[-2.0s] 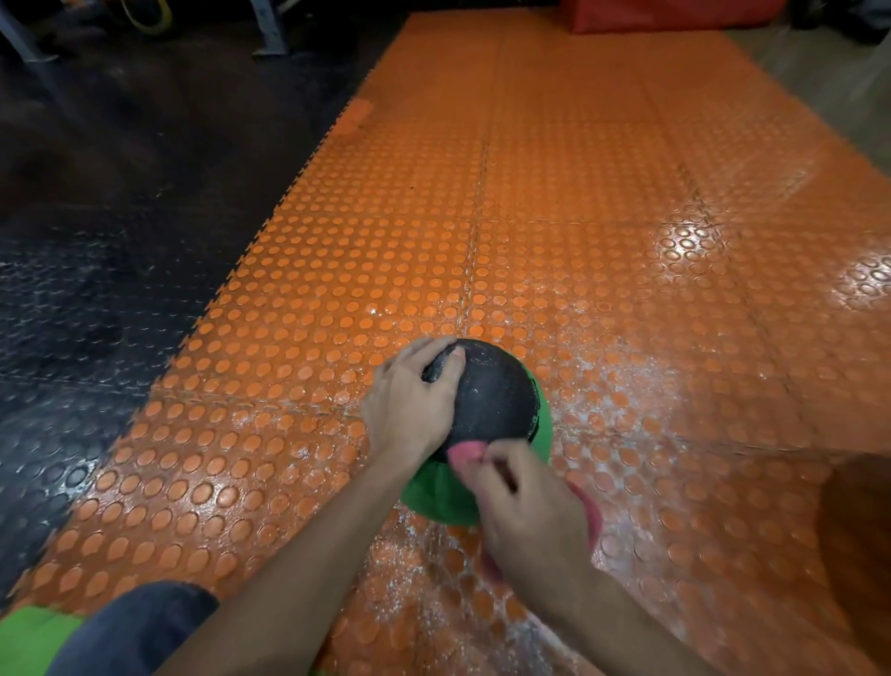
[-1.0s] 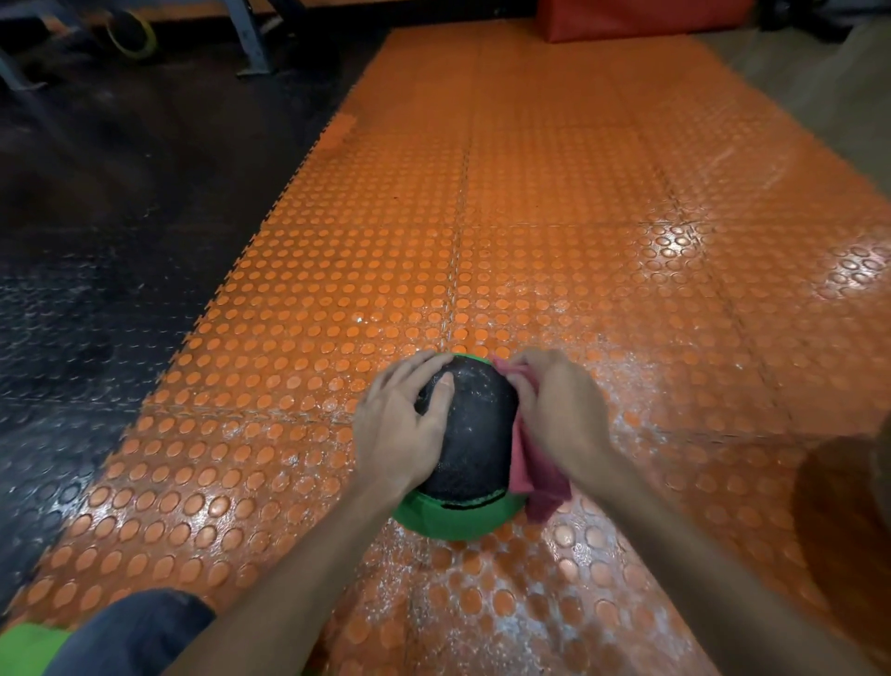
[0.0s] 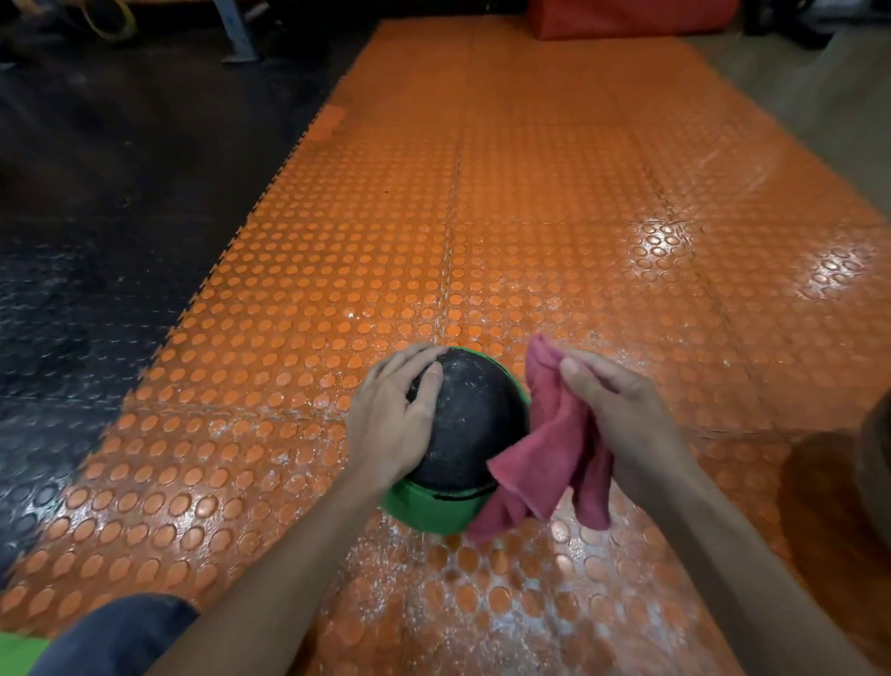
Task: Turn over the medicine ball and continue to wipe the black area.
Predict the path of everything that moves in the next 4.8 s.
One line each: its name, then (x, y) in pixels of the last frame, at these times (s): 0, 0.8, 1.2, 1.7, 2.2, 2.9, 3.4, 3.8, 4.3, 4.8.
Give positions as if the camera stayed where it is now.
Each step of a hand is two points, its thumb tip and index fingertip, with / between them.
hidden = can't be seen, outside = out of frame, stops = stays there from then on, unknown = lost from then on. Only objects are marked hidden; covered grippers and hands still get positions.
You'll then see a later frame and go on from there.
green and black medicine ball: (448, 439) (459, 433) (450, 435) (459, 431) (451, 431) (444, 436) (436, 429) (444, 429) (464, 421) (467, 423)
pink cleaning cloth: (548, 443) (596, 393) (517, 431) (555, 401) (501, 419) (502, 415) (477, 429) (496, 424) (521, 407) (520, 399)
left hand: (438, 363)/(447, 337) (462, 352)/(463, 329) (458, 347)/(456, 330) (457, 351)/(455, 328) (445, 345)/(445, 326) (421, 359)/(422, 337) (425, 349)/(423, 330) (441, 339)/(431, 322) (441, 329)/(457, 319) (435, 332)/(447, 320)
right hand: (556, 357)/(540, 342) (622, 283)/(605, 285) (531, 375)/(518, 379) (544, 450)/(542, 443) (469, 415)/(500, 362) (483, 360)/(469, 356) (460, 414)/(457, 395) (484, 390)/(490, 375) (513, 340)/(507, 335) (500, 327)/(497, 321)

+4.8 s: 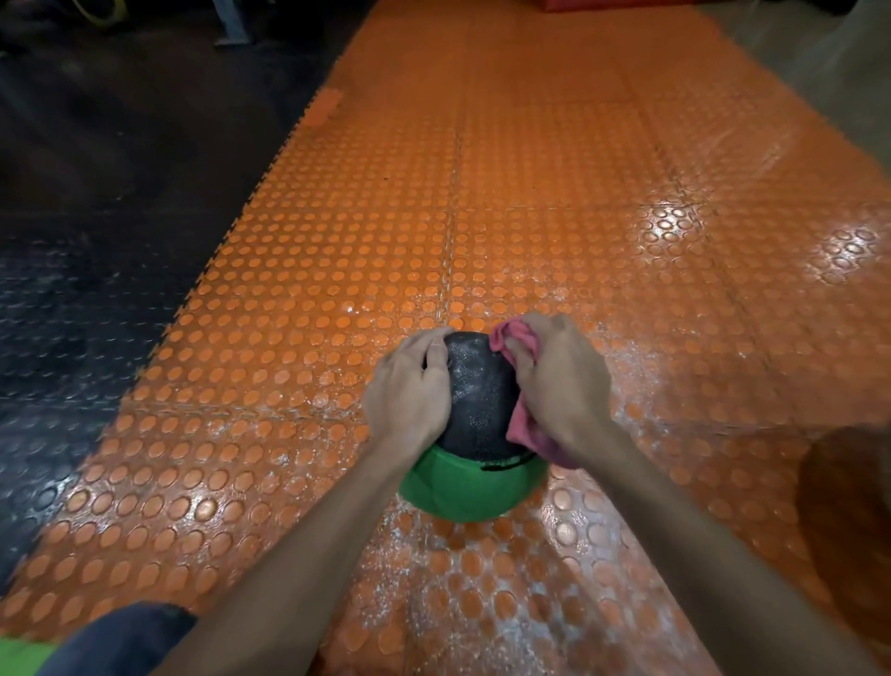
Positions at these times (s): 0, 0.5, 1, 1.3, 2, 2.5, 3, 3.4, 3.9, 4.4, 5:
green and black medicine ball: (469, 426) (474, 430) (480, 436) (481, 433) (480, 441) (478, 442) (472, 440) (489, 429) stops
pink cleaning cloth: (525, 401) (538, 398) (557, 401) (533, 464) (541, 409) (535, 430) (514, 466) (529, 454) (528, 428) (534, 419) (521, 436)
left hand: (434, 331)/(447, 318) (447, 337)/(454, 318) (474, 342)/(479, 322) (477, 339)/(486, 321) (473, 350)/(479, 328) (472, 357)/(477, 331) (457, 346)/(472, 327) (469, 324)/(474, 309) (461, 328)/(467, 316) stops
right hand: (503, 325)/(500, 318) (511, 320)/(508, 319) (527, 327)/(521, 332) (523, 408)/(518, 395) (512, 340)/(508, 343) (503, 364)/(502, 352) (486, 476)/(489, 426) (515, 429)/(521, 406) (505, 416)/(510, 384) (513, 381)/(518, 348) (505, 470)/(509, 405)

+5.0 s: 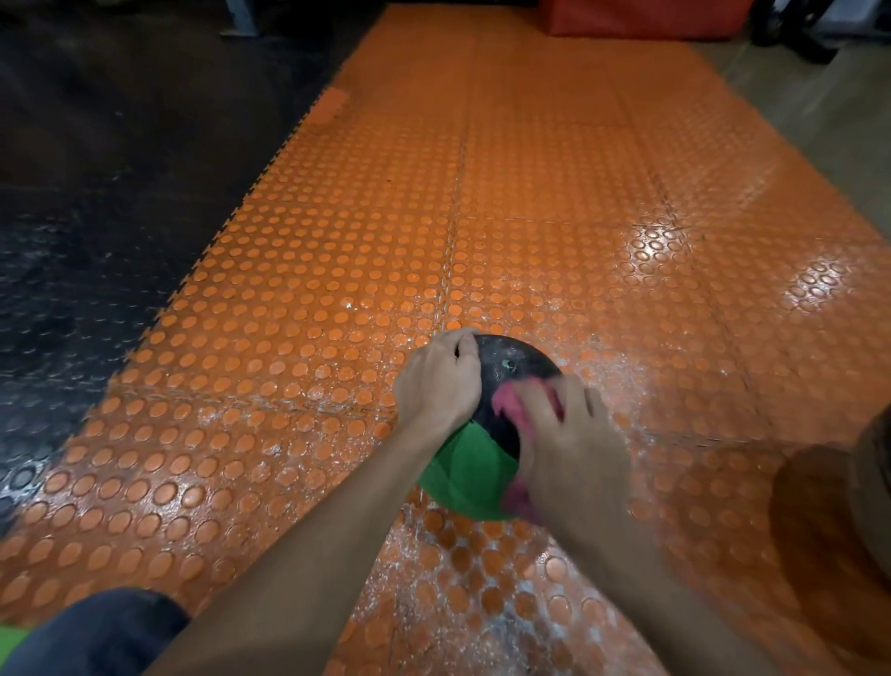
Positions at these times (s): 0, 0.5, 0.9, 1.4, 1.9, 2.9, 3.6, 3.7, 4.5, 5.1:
green and black medicine ball: (490, 426) (494, 428) (496, 433) (490, 430) (497, 431) (496, 438) (488, 462) (488, 463) (504, 451) (520, 444)
pink cleaning cloth: (519, 435) (527, 399) (537, 420) (521, 437) (519, 496) (553, 390) (535, 462) (520, 474) (602, 452) (548, 540)
left hand: (464, 328)/(473, 317) (466, 327)/(475, 319) (472, 335)/(483, 323) (468, 331)/(482, 320) (471, 328)/(486, 318) (475, 341)/(488, 326) (480, 378)/(493, 347) (481, 379)/(495, 350) (493, 352)/(504, 334) (527, 337)/(531, 331)
right hand: (502, 467)/(510, 404) (521, 339)/(522, 317) (514, 364)/(532, 335) (498, 434)/(516, 385) (497, 535)/(501, 464) (514, 321)/(513, 331) (507, 433)/(508, 380) (512, 499)/(495, 418) (587, 370)/(576, 364) (517, 537)/(515, 519)

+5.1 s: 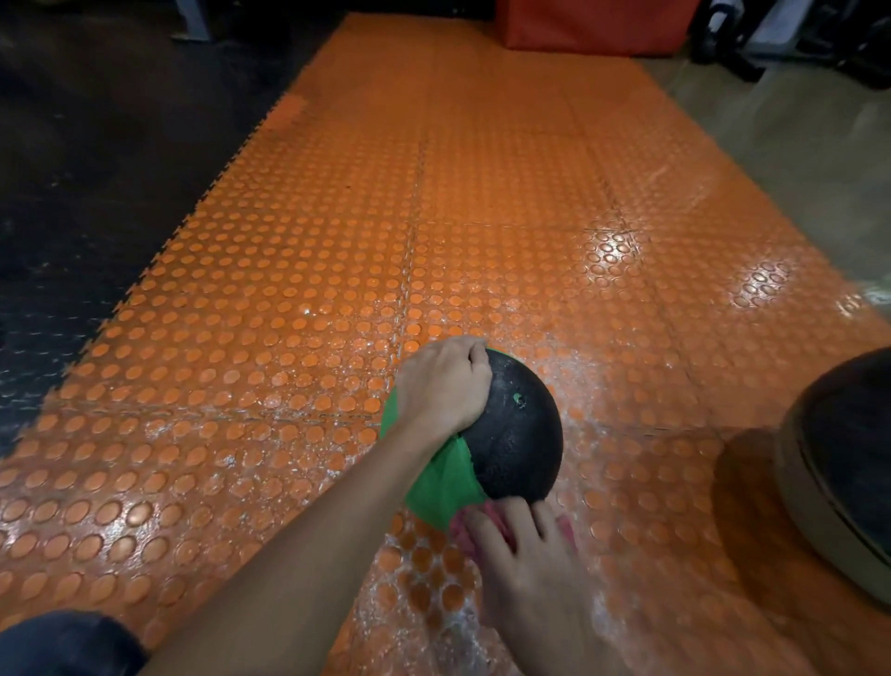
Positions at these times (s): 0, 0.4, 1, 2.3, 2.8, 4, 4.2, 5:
green and black medicine ball: (473, 439) (473, 439) (434, 430) (453, 434) (441, 437) (448, 428) (440, 428) (449, 430)
pink cleaning cloth: (498, 530) (536, 439) (512, 495) (498, 455) (508, 437) (527, 417) (480, 414) (500, 395)
left hand: (477, 334)/(482, 329) (481, 333)/(488, 328) (376, 371)/(362, 352) (449, 340)/(468, 329) (430, 344)/(452, 334) (433, 339)/(438, 322) (420, 338)/(420, 319) (419, 338)/(420, 322)
right hand: (469, 530)/(467, 511) (532, 397)/(521, 392) (505, 442)/(492, 417) (486, 485)/(481, 438) (478, 420)/(478, 392) (498, 338)/(497, 336) (454, 387)/(457, 379) (447, 314)/(443, 315)

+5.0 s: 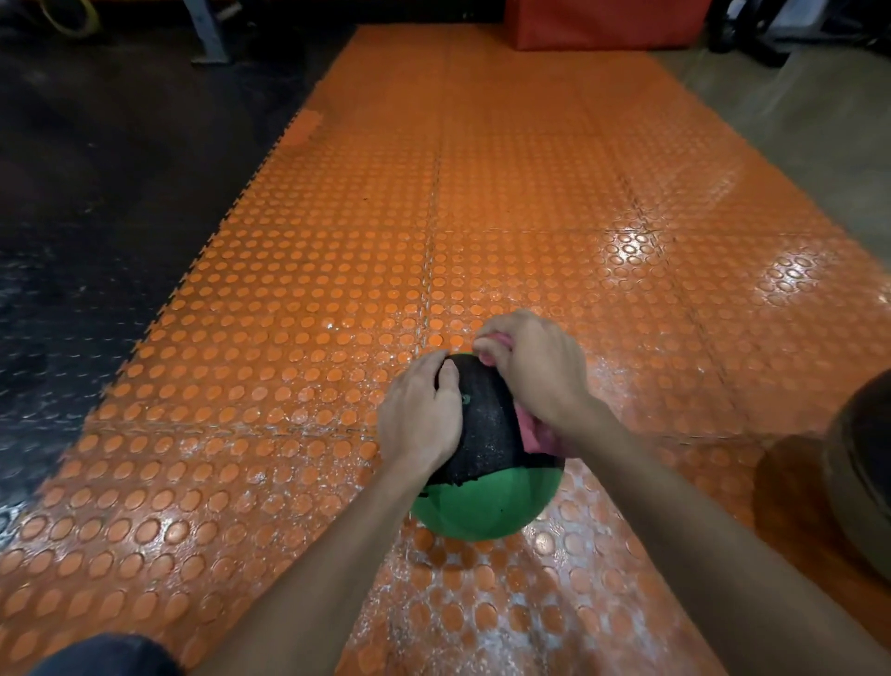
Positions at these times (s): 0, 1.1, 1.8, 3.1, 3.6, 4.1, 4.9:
green and black medicine ball: (477, 447) (491, 448) (493, 449) (456, 451) (443, 442) (441, 444) (445, 449)
pink cleaning cloth: (529, 411) (540, 415) (549, 432) (544, 451) (493, 454) (485, 469) (536, 466)
left hand: (445, 355)/(444, 337) (459, 353)/(463, 337) (473, 346)/(483, 333) (426, 363)/(420, 333) (426, 357)/(429, 338) (419, 363)/(422, 340) (428, 378)/(427, 346)
right hand: (472, 330)/(468, 331) (480, 333)/(487, 333) (509, 353)/(520, 354) (510, 387)/(514, 379) (480, 372)/(477, 364) (473, 390)/(471, 386) (528, 375)/(521, 383)

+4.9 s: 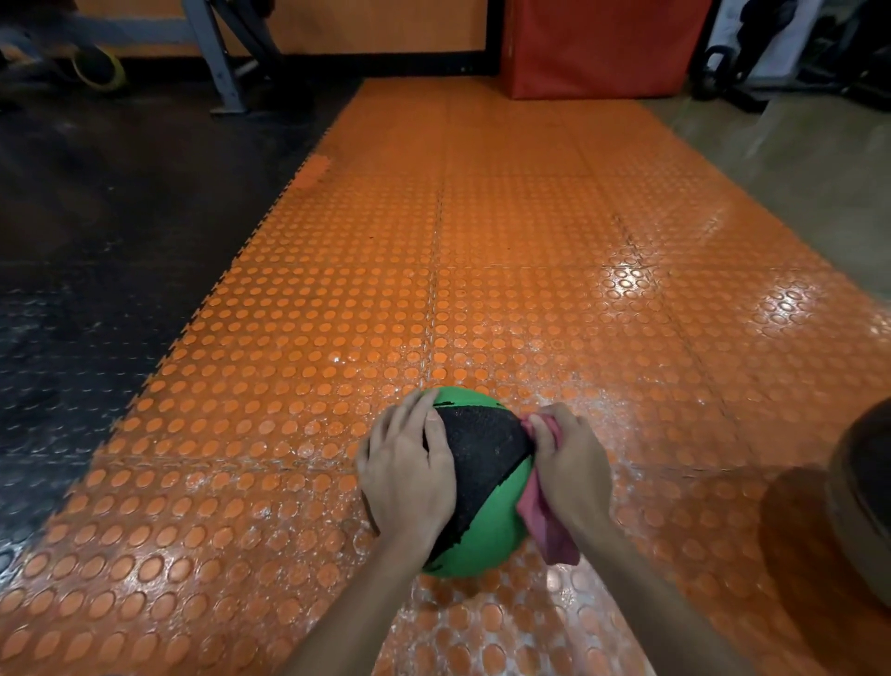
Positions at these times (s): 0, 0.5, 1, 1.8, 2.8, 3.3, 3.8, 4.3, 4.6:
green and black medicine ball: (452, 482) (458, 495) (495, 482) (556, 481) (553, 477) (543, 456) (547, 451) (538, 464) (511, 485)
pink cleaning cloth: (542, 499) (546, 499) (585, 506) (597, 447) (602, 453) (616, 490) (606, 484) (600, 506) (605, 516)
left hand: (436, 411)/(434, 380) (444, 431)/(443, 394) (419, 415)/(428, 400) (552, 401)/(543, 377) (525, 382)/(537, 372) (495, 374)/(507, 386) (489, 370)/(491, 362) (467, 390)/(476, 374) (438, 424)/(443, 403)
right hand: (532, 408)/(525, 416) (526, 410)/(523, 416) (568, 414)/(560, 418) (581, 413)/(577, 409) (545, 376)/(549, 371) (610, 408)/(605, 408) (595, 416)/(594, 418) (592, 448)/(589, 443) (587, 422)/(582, 421)

